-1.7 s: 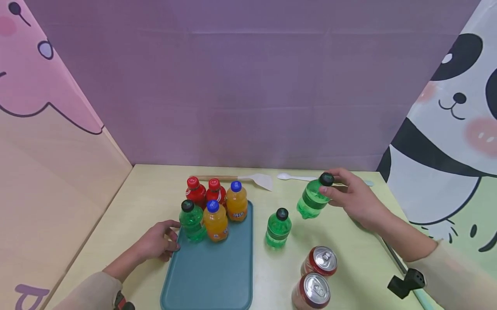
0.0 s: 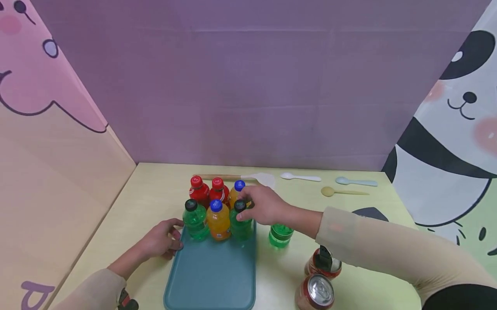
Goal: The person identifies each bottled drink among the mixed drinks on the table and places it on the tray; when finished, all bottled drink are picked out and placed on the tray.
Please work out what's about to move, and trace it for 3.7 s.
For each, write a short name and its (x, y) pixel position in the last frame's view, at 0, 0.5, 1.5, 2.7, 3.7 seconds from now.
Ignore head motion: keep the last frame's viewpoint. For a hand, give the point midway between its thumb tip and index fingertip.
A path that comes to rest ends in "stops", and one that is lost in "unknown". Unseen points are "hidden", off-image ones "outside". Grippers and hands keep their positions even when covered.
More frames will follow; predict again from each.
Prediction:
green soda bottle with black cap: (280, 234) (280, 234) (280, 234) (281, 232) (217, 253)
right hand: (230, 208) (232, 209) (271, 211) (274, 219) (206, 241)

